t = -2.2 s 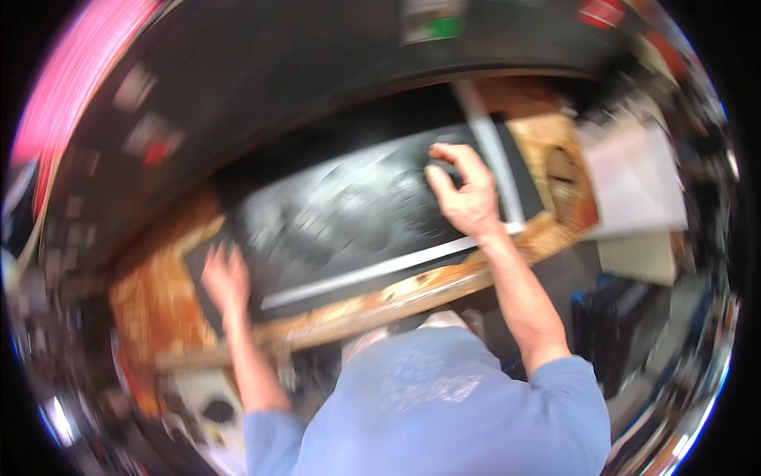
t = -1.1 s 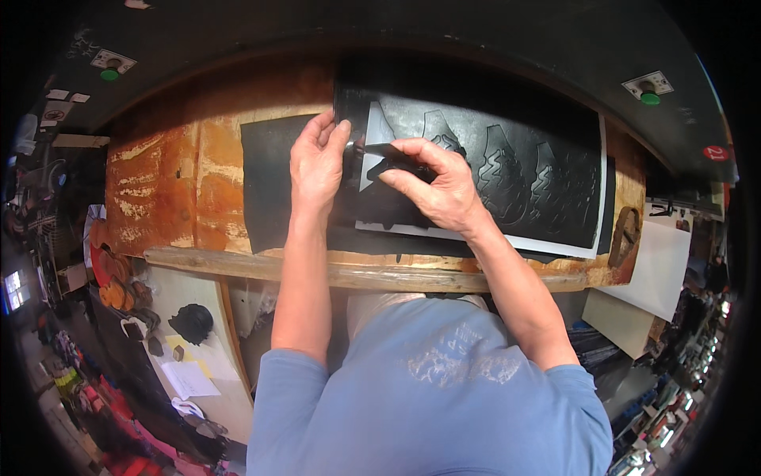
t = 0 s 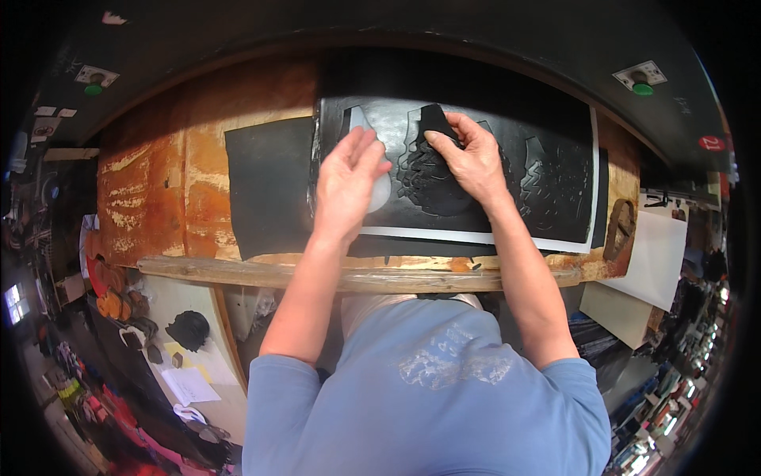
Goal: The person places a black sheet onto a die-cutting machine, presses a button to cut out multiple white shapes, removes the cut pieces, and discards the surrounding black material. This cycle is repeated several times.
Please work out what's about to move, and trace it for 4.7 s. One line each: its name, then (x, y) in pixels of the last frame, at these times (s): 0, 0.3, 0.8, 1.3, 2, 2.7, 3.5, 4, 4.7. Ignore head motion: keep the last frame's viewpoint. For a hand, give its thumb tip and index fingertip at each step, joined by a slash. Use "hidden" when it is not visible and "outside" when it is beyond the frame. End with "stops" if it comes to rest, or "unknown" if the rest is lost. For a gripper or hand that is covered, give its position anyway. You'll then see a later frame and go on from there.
stack of black cut pieces: (438, 164) (434, 157) (405, 139) (478, 150) (459, 148) (451, 119) (567, 162) (522, 173) (508, 158)
left hand: (378, 138)/(360, 129) (389, 122)/(371, 111) (372, 107)/(375, 99) (383, 131)/(376, 118) (403, 122)/(406, 126) (426, 110)/(430, 102) (428, 139)/(401, 113) (502, 147)/(496, 151) (494, 133)/(501, 128)
right hand: (428, 134)/(430, 122) (425, 139)/(434, 118) (411, 125)/(421, 95) (494, 138)/(494, 127) (469, 140)/(478, 119) (460, 133)/(476, 110) (567, 173)/(576, 160) (536, 164)/(548, 149) (525, 158)/(534, 139)

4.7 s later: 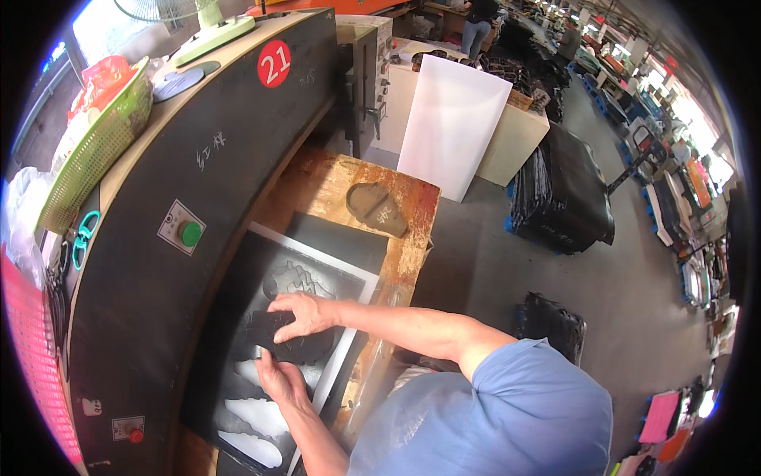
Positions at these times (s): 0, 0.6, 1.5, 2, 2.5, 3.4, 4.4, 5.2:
stack of black cut pieces: (285, 337) (295, 323) (308, 254) (287, 274) (287, 289) (309, 211) (285, 350) outside
left hand: (261, 349)/(260, 337) (302, 356)/(285, 335) (278, 356)/(287, 345) (288, 320)/(297, 315) (283, 313)/(288, 298) (281, 329)/(278, 319) (286, 361)/(270, 346) outside
right hand: (280, 338)/(270, 313) (295, 332)/(290, 307) (328, 268)/(319, 260) (308, 274)/(299, 261) (287, 307)/(296, 270) (319, 234)/(319, 231) (286, 329)/(280, 320) (256, 359)/(244, 348)

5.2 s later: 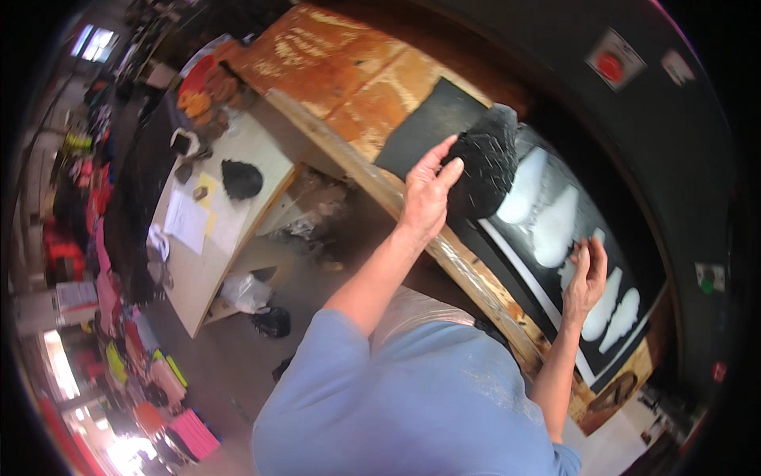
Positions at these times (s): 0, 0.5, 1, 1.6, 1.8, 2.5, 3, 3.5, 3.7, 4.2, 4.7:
black leather sheet: (583, 232) (583, 232) (583, 232) (581, 240) (582, 242) (569, 275) (577, 280) (581, 273) (580, 258) stops
stack of black cut pieces: (485, 164) (374, 93) (364, 94) (375, 84) stops
metal cutting die marked 245: (614, 390) (614, 390) (614, 390) (614, 390) (614, 390) (614, 390) (621, 383) (630, 378) (629, 301) (564, 195) (560, 195)
left hand: (459, 161)/(456, 135) (358, 91)/(353, 74) (350, 84)/(345, 73) (507, 149)/(497, 125) (514, 136)/(504, 130) (492, 197)/(487, 203) (506, 186)/(510, 170) (512, 185)/(522, 173) (516, 187)/(526, 173) (529, 186)/(543, 162) (530, 177)/(550, 157)
right hand: (583, 249)/(590, 235) (584, 256)/(586, 249) (576, 254)/(578, 247) (618, 334)/(627, 337) (612, 334)/(620, 341) (581, 388)/(573, 396) (610, 377)/(622, 389) (622, 373)/(629, 374) (609, 312)/(622, 305) (539, 245)/(570, 206) (526, 242)/(555, 219)

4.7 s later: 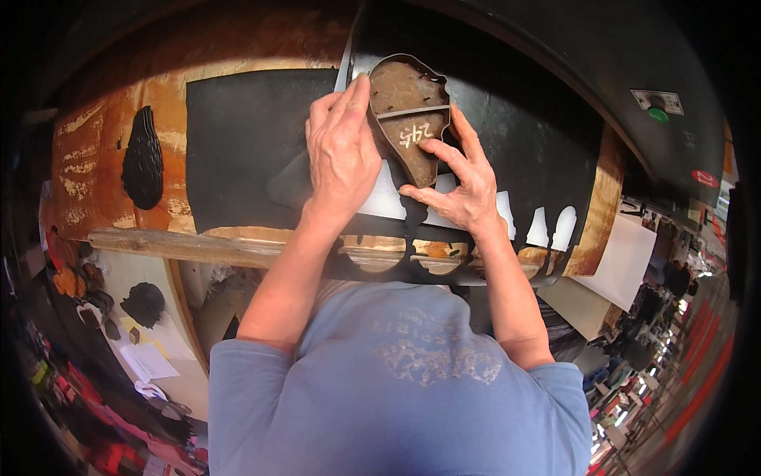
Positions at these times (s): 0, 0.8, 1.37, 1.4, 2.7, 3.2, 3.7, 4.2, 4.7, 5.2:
metal cutting die marked 245: (410, 115) (387, 118) hidden hidden (410, 140) (420, 137) (413, 149) (405, 144) (399, 139) (393, 134)
left hand: (358, 118)/(366, 78) (372, 213)/(368, 216) (377, 169)/(363, 175) (376, 170)/(363, 175) (309, 168)/(296, 134) (308, 166)/(299, 134) (353, 235)/(357, 230) (353, 216)/(354, 211) (357, 217)/(356, 208) (341, 220)/(340, 212)
right hand: (404, 189)/(422, 143) (631, 182)/(623, 177) (521, 184)/(521, 189) (520, 184)/(521, 188) (397, 177)/(417, 134) (402, 176)/(413, 142) (580, 194)/(574, 192) (467, 209)/(468, 213) (478, 205)/(474, 207) (377, 153)/(409, 116)

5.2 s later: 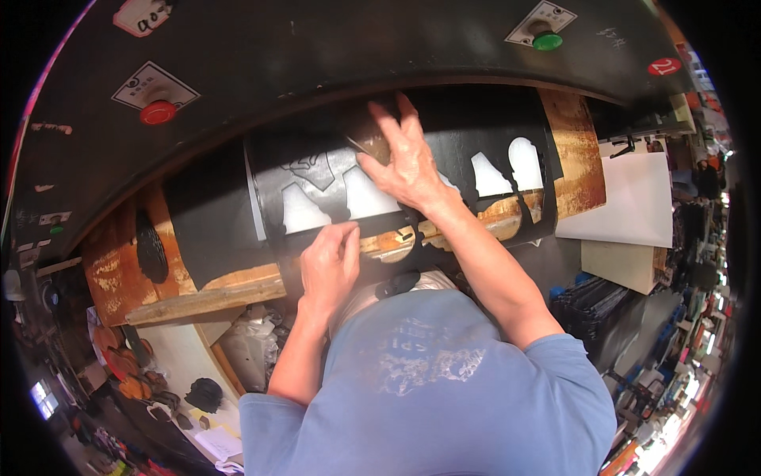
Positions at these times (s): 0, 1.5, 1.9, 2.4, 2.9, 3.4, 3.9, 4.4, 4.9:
black leather sheet: (402, 173) (402, 173) (402, 173) (402, 173) (402, 173) (390, 198) (387, 191) (388, 187) (356, 192)
metal cutting die marked 245: (375, 137) (436, 113) hidden hidden hidden (425, 137) (425, 137) (425, 137) (369, 149)
left hand: (354, 233)/(351, 225) (361, 234)/(363, 224) (363, 214)/(362, 206) (382, 209)/(373, 206) (374, 242)/(372, 238) (252, 200)/(243, 194) (263, 217)/(253, 210) (260, 202)/(267, 210) (202, 224)/(209, 229)
right hand: (364, 154)/(377, 108) (446, 126)/(464, 99) (531, 140)/(527, 144) (486, 167)/(487, 170) (496, 185)/(493, 185) (532, 142)/(539, 139) (526, 141)/(523, 145) (521, 141)/(519, 142) (486, 151)/(482, 148)

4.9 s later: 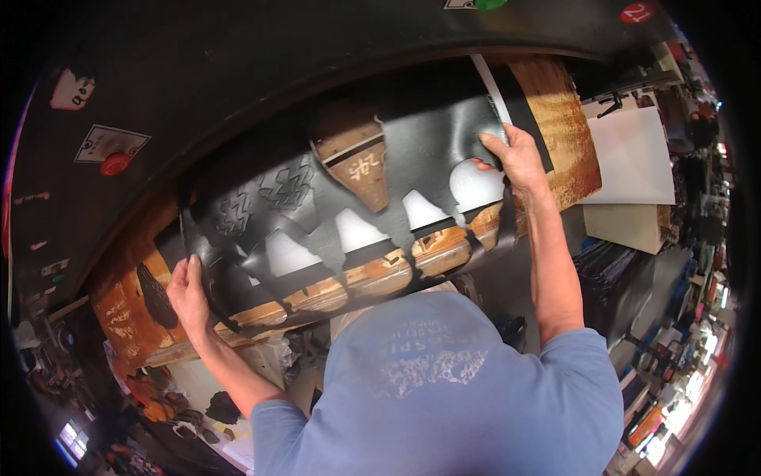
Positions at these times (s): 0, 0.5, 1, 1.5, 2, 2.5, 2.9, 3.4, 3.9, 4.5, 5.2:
metal cutting die marked 245: (352, 152) (339, 150) (410, 131) (411, 124) (408, 132) hidden hidden hidden (408, 180) (465, 239) (467, 176)
left hand: (193, 257)/(201, 262) (287, 172)/(280, 151) (286, 170)/(280, 154) (286, 166)/(279, 150) (372, 261)/(370, 259) (361, 234)/(358, 234) (364, 220)/(355, 221) (364, 227)/(352, 236) (360, 268)/(359, 270) (360, 259)/(354, 246) (354, 258)/(353, 246)
right hand: (481, 134)/(476, 132) (338, 195)/(350, 128) (400, 164)/(418, 117) (398, 156)/(419, 115) (417, 152)/(438, 119) (496, 122)/(498, 121) (463, 172)/(467, 180) (453, 185)/(455, 188) (394, 200)/(430, 142) (493, 246)/(470, 205) (452, 194)/(495, 148)

